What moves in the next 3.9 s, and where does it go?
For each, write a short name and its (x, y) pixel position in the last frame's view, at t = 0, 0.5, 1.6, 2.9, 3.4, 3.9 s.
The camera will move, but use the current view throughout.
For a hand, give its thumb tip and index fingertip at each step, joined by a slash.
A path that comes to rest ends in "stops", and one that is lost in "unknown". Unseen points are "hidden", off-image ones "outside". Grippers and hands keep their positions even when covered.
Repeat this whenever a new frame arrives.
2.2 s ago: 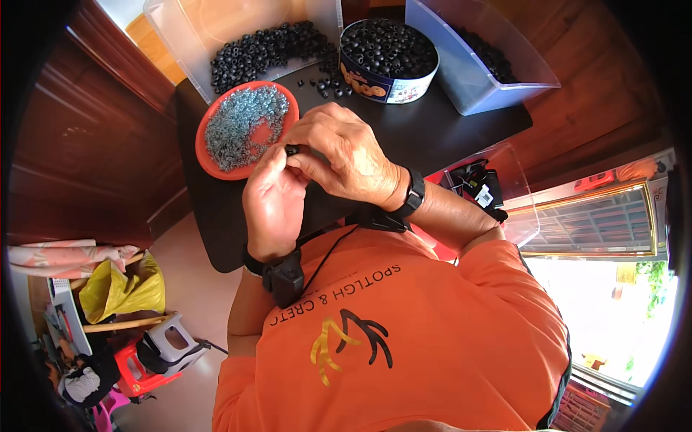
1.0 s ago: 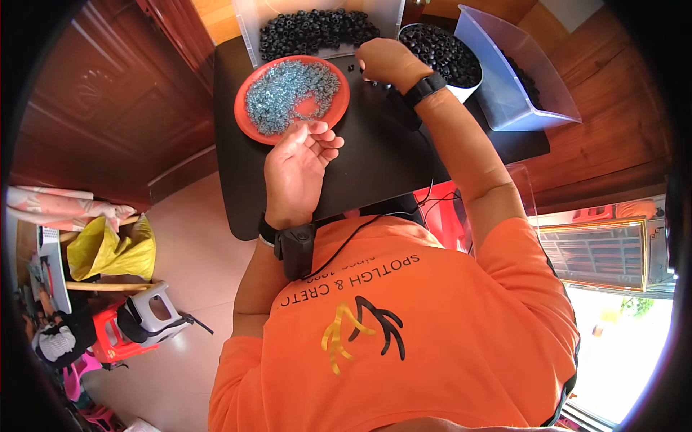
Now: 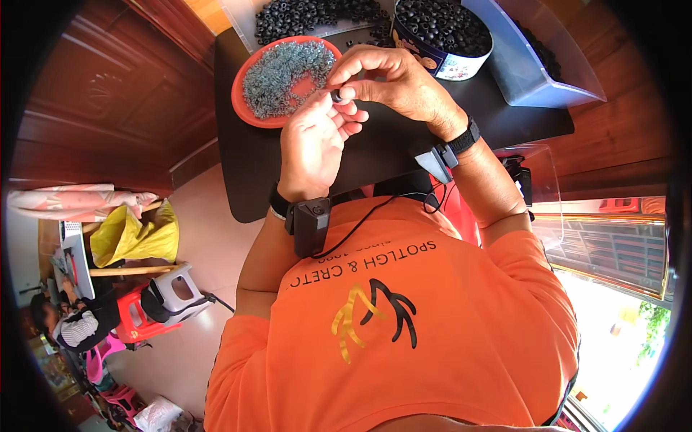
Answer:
small black plastic cord lock: (336, 96) (332, 97) (261, 116) (274, 112) (288, 92) (303, 82)
small metal spring: hidden hidden hidden hidden (297, 85) (311, 80)
left hand: (322, 93)/(341, 95) (319, 94)/(334, 94) (250, 118)/(267, 117) (264, 115)/(281, 115) (271, 95)/(281, 93) (288, 86)/(302, 85)
right hand: (345, 97)/(334, 87) (342, 107)/(332, 92) (317, 73)/(313, 68) (308, 81)/(305, 76) (305, 80)/(305, 75) (325, 73)/(325, 65)

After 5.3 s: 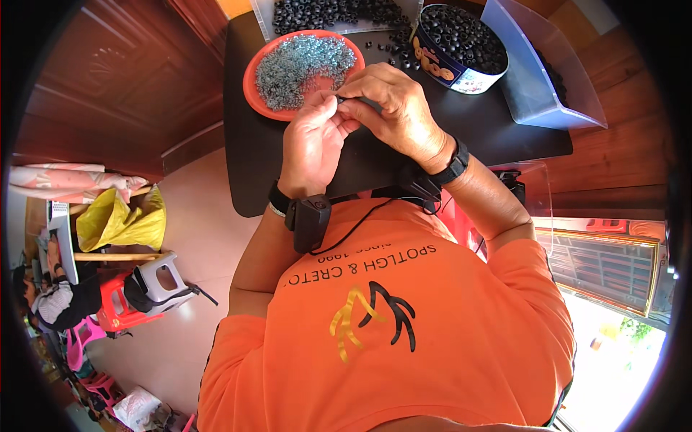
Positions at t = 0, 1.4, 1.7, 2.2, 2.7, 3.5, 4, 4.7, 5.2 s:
small black plastic cord lock: (339, 99) (316, 107) (317, 102) (346, 92) (351, 96) (353, 102) (361, 106) (358, 103) (367, 102)
small black plastic plunger: hidden hidden hidden (364, 70) (358, 87) hidden hidden hidden hidden
left hand: (327, 94)/(343, 92) (300, 106)/(317, 110) (301, 102)/(320, 106) (328, 92)/(348, 84) (337, 96)/(350, 96) (334, 95)/(349, 94) (344, 97)/(360, 91) (344, 95)/(364, 89) (347, 101)/(360, 95)
right hand: (348, 106)/(346, 92) (371, 36)/(367, 34) (364, 42)/(359, 37) (374, 70)/(358, 64) (368, 89)/(357, 81) (357, 114)/(361, 91) (363, 120)/(368, 95) (366, 119)/(363, 91) (370, 121)/(364, 95)

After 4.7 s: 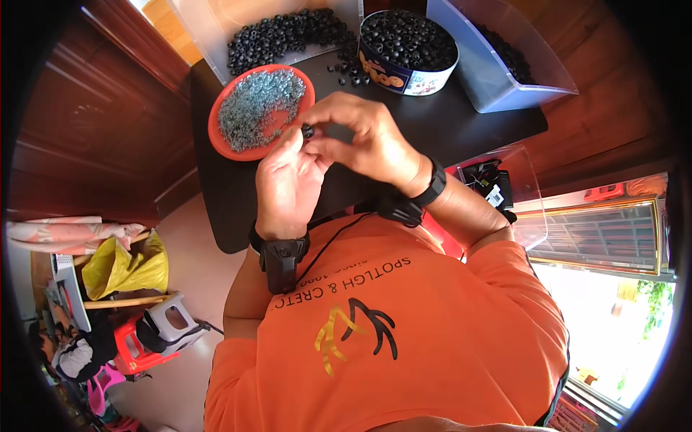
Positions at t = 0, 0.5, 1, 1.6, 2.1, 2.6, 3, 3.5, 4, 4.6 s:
left hand: (293, 126)/(311, 116) (294, 132)/(305, 124) (304, 136)/(315, 128) (283, 133)/(305, 132) (274, 135)/(294, 137) (260, 145)/(279, 146) (266, 147)/(283, 147) (251, 75)/(268, 75) (242, 76)/(252, 76) (250, 83)/(259, 82)
right hand: (317, 145)/(306, 120) (317, 148)/(306, 124) (325, 145)/(321, 130) (415, 51)/(419, 35) (368, 63)/(360, 57) (355, 75)/(352, 72) (345, 74)/(344, 73) (316, 71)/(312, 71) (320, 58)/(318, 59) (288, 52)/(285, 48)

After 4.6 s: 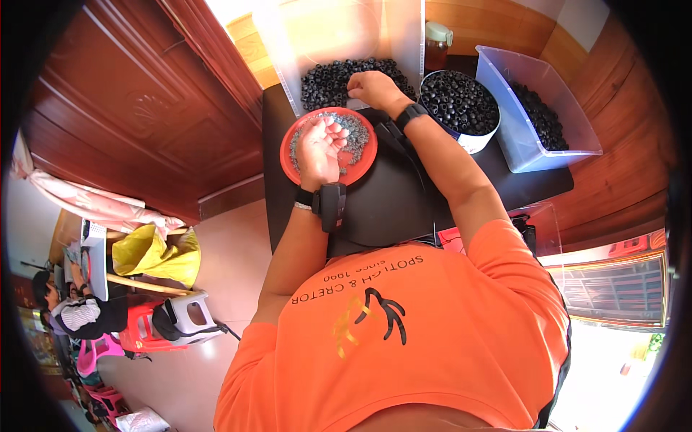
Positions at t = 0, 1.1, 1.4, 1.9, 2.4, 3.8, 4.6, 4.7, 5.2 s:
small black plastic cord lock: hidden (340, 124) (340, 123) (341, 121) (345, 126) (288, 120) (303, 120) (315, 120) (340, 126)
left hand: (320, 121)/(327, 121) (328, 125)/(344, 124) (330, 124)/(341, 118) (337, 123)/(339, 116) (336, 125)/(344, 117) (279, 119)/(295, 118) (293, 121)/(311, 119) (304, 120)/(322, 120) (332, 126)/(346, 125)
right hand: (352, 95)/(349, 90) (348, 130)/(338, 118) (350, 131)/(339, 117) (351, 136)/(341, 115) (350, 137)/(342, 120) (362, 120)/(364, 114) (347, 133)/(340, 129) (353, 117)/(345, 112) (347, 124)/(338, 118)

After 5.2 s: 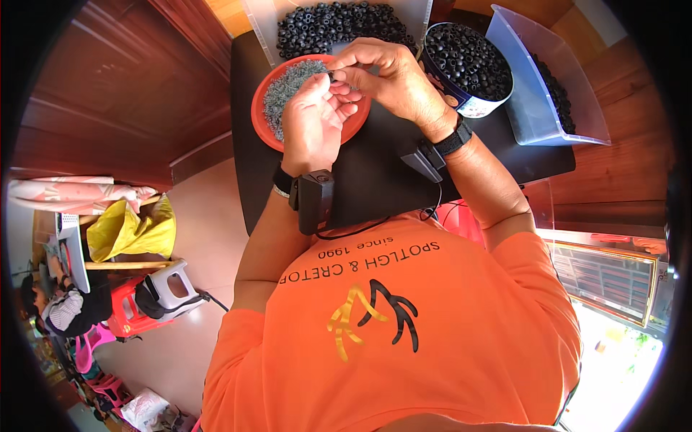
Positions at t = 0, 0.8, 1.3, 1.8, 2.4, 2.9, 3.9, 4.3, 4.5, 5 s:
small black plastic cord lock: (330, 77) (314, 71) (319, 72) (342, 78) (348, 79) (350, 84) (350, 85) (348, 86) (347, 85) hidden
small black plastic plunger: hidden hidden hidden (367, 61) (360, 74) (356, 79) hidden hidden hidden hidden
left hand: (320, 77)/(337, 76) (302, 71)/(322, 74) (309, 72)/(326, 76) (330, 77)/(347, 81) (331, 77)/(350, 82) (335, 80)/(351, 86) (335, 80)/(355, 80) (332, 81)/(353, 77) (329, 80)/(351, 74) (323, 85)/(351, 77)
right hand: (340, 75)/(329, 68) (392, 63)/(389, 54) (379, 79)/(380, 74) (373, 63)/(362, 55) (368, 78)/(357, 68) (365, 82)/(354, 71) (353, 99)/(348, 76) (352, 95)/(351, 75) (350, 95)/(351, 75) (344, 100)/(341, 87)

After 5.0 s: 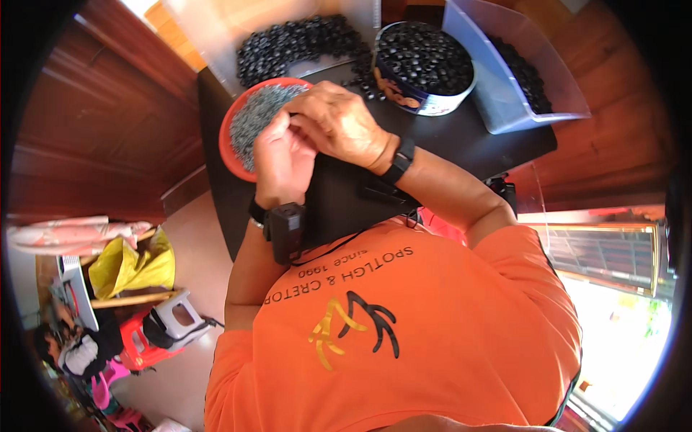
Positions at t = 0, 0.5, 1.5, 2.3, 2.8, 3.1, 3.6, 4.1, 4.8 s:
small black plastic cord lock: hidden hidden hidden (304, 101) (307, 102) (307, 103) (310, 104) (292, 98) (240, 95)
left hand: (278, 109)/(304, 96) (262, 103)/(281, 101) (275, 101)/(290, 102) (291, 101)/(304, 96) (293, 102)/(308, 98) (292, 103)/(304, 96) (298, 106)/(311, 101) (278, 101)/(296, 101) (228, 100)/(245, 95)
right hand: (298, 121)/(292, 110) (483, 1)/outside (359, 74)/(360, 76) (314, 104)/(304, 85) (315, 111)/(302, 96) (314, 113)/(301, 95) (319, 108)/(308, 96) (331, 80)/(324, 74) (315, 110)/(311, 106)

